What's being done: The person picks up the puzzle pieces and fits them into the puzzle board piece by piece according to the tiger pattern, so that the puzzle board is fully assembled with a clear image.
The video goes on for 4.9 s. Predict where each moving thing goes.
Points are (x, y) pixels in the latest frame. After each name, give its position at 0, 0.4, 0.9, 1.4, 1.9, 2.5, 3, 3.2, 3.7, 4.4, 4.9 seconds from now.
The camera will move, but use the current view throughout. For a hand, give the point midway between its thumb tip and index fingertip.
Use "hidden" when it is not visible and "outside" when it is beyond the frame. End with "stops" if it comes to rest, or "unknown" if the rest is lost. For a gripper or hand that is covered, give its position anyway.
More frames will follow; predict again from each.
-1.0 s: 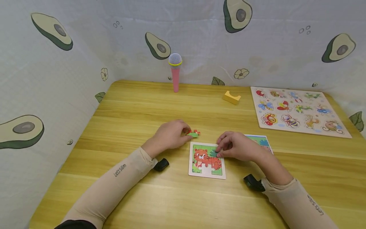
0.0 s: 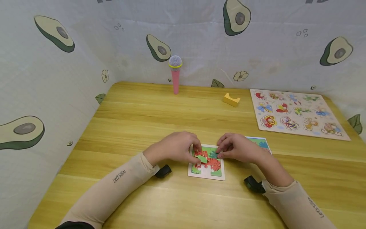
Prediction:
green and orange jigsaw piece: (201, 158) (203, 164) (204, 167) (204, 170) (206, 171) (207, 171) (207, 171) stops
left hand: (206, 159) (208, 165) (208, 169) (209, 173) (212, 172) (214, 173) (214, 173) (214, 173) (214, 173) (213, 172) (207, 162)

